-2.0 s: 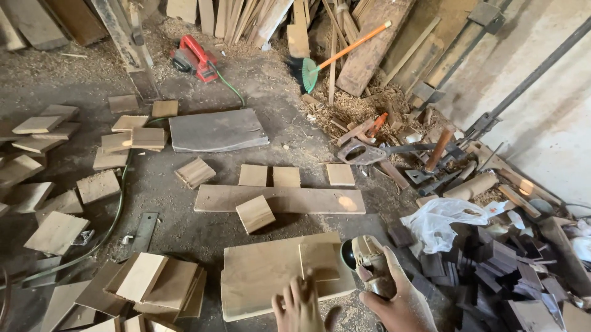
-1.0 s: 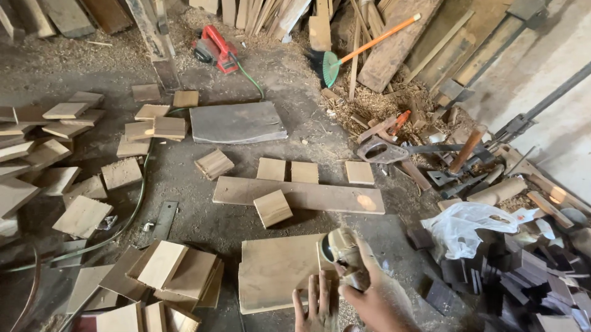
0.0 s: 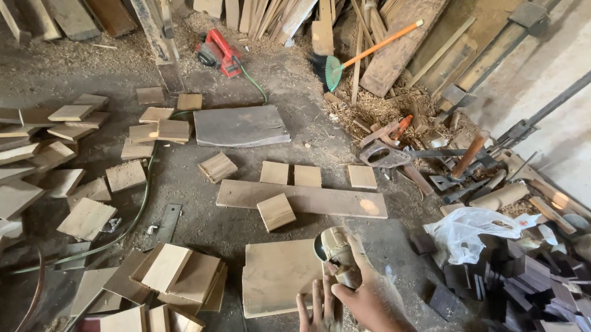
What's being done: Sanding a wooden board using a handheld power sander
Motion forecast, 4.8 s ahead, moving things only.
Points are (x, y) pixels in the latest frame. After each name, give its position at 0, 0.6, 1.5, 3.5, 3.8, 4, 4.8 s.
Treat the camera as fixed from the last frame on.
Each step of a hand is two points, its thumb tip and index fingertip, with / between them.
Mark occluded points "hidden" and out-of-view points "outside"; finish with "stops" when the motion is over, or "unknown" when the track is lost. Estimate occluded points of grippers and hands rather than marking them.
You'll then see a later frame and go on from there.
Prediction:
handheld power sander: (339, 255) (365, 264) (415, 258) (415, 275) (405, 269) (398, 264) (370, 271)
square wooden block: (327, 266) (336, 263) (343, 260) (187, 276) stops
pale square wooden block: (166, 267) (166, 267) (166, 267) (344, 275) (348, 277) (348, 277) (334, 277)
left hand: (334, 297)/(335, 281) (338, 299)/(341, 283) (365, 315)/(340, 283) (332, 283)/(329, 269) (337, 288)/(337, 273) (335, 288)/(337, 274) (335, 282)/(337, 275)
right hand: (341, 290)/(352, 236) (363, 299)/(384, 243) (405, 292)/(431, 246) (406, 318)/(437, 266) (400, 310)/(423, 256) (395, 308)/(415, 251) (370, 315)/(382, 256)

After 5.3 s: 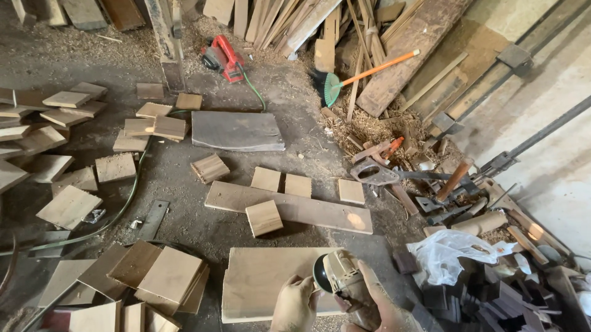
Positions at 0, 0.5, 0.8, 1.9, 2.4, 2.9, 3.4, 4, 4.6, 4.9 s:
handheld power sander: (347, 281) (356, 279) (348, 282) (348, 281) (373, 275) (359, 279) (347, 281) (395, 284) (379, 274) (377, 271)
pale square wooden block: (315, 287) (320, 285) (315, 287) (317, 288) (326, 283) (321, 285) (314, 288) (329, 279) stops
left hand: (318, 293)/(321, 287) (318, 293)/(319, 283) (320, 294)/(321, 288) (317, 294)/(319, 284) (316, 296)/(317, 285) (317, 294)/(317, 282) (317, 294)/(317, 286) (314, 290)/(316, 273) (319, 289)/(322, 278) (319, 287)/(319, 277)
right hand: (347, 324)/(357, 267) (354, 325)/(368, 261) (344, 327)/(357, 266) (356, 307)/(351, 267) (372, 315)/(386, 258) (364, 312)/(369, 259) (370, 272)/(350, 272) (390, 325)/(414, 267) (374, 315)/(397, 261) (372, 310)/(392, 257)

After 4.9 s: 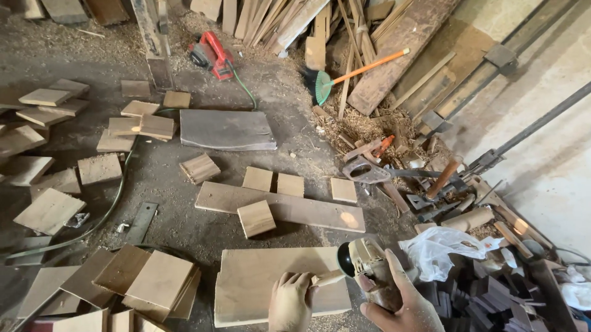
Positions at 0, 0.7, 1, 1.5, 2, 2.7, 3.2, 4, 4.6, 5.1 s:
handheld power sander: (372, 270) (341, 274) (367, 271) (356, 274) (394, 275) (378, 272) (367, 274) (366, 273) (365, 275) (353, 283)
pale square wooden block: (326, 279) (313, 285) (322, 275) (319, 279) (324, 268) (327, 278) (323, 279) (325, 281) (325, 281) (315, 281)
right hand: (367, 310)/(387, 256) (343, 319)/(352, 257) (363, 312)/(374, 255) (362, 297)/(361, 253) (389, 314)/(414, 263) (373, 312)/(394, 259) (363, 315)/(381, 259) (360, 316)/(375, 255) (361, 320)/(376, 255) (354, 328)/(372, 261)

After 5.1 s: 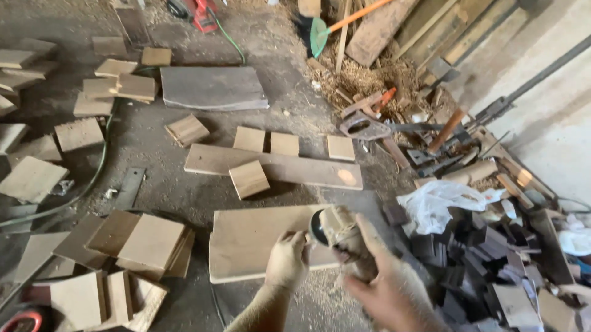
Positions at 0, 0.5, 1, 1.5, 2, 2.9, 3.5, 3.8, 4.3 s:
handheld power sander: (344, 238) (339, 233) (361, 230) (357, 232) (392, 232) (367, 231) (334, 237) (348, 237) (333, 238)
pale square wooden block: (309, 238) (309, 239) (317, 234) (315, 236) (322, 233) (315, 239) (303, 243) (309, 242) (303, 247)
right hand: (346, 280)/(365, 215) (336, 276)/(358, 209) (355, 271)/(380, 207) (353, 272)/(378, 208) (384, 274)/(418, 214) (365, 274)/(386, 216) (334, 282)/(354, 212) (346, 282)/(367, 211) (337, 283)/(352, 215)

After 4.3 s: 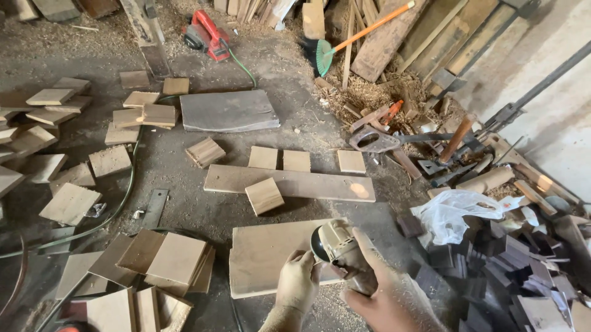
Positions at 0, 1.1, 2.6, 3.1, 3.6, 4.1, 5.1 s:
handheld power sander: (344, 252) (371, 245) (378, 250) (359, 245) (333, 240) (344, 243) (352, 242)
pale square wooden block: (317, 262) (327, 252) (326, 254) (325, 252) (317, 250) (321, 252) (323, 251)
left hand: (319, 264)/(321, 258) (318, 264)/(321, 255) (313, 278)/(321, 261) (335, 303)/(326, 268) (329, 304)/(322, 267) (332, 306)/(321, 265) (333, 311)/(323, 268)
right hand: (350, 297)/(362, 229) (371, 289)/(387, 222) (371, 287)/(397, 238) (355, 279)/(375, 231) (331, 275)/(350, 219) (343, 276)/(362, 224) (350, 274)/(369, 223)

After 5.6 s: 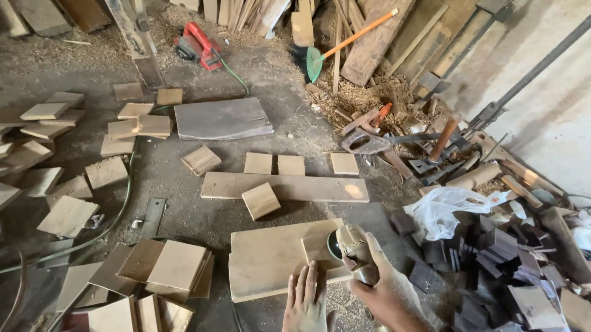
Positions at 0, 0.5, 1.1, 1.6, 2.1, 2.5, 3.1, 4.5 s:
handheld power sander: (356, 252) (373, 259) (382, 259) (365, 247) (350, 244) (326, 241) (344, 250) (401, 252)
left hand: (335, 314)/(322, 269) (328, 272)/(318, 261) (334, 280)/(316, 249) (353, 307)/(329, 270) (355, 311)/(329, 271) (349, 310)/(328, 272) (349, 308)/(326, 270) (352, 280)/(321, 257)
right hand: (355, 288)/(371, 234) (368, 292)/(389, 242) (376, 293)/(399, 246) (364, 280)/(383, 236) (347, 274)/(363, 227) (328, 274)/(340, 221) (346, 284)/(359, 231) (393, 286)/(414, 237)

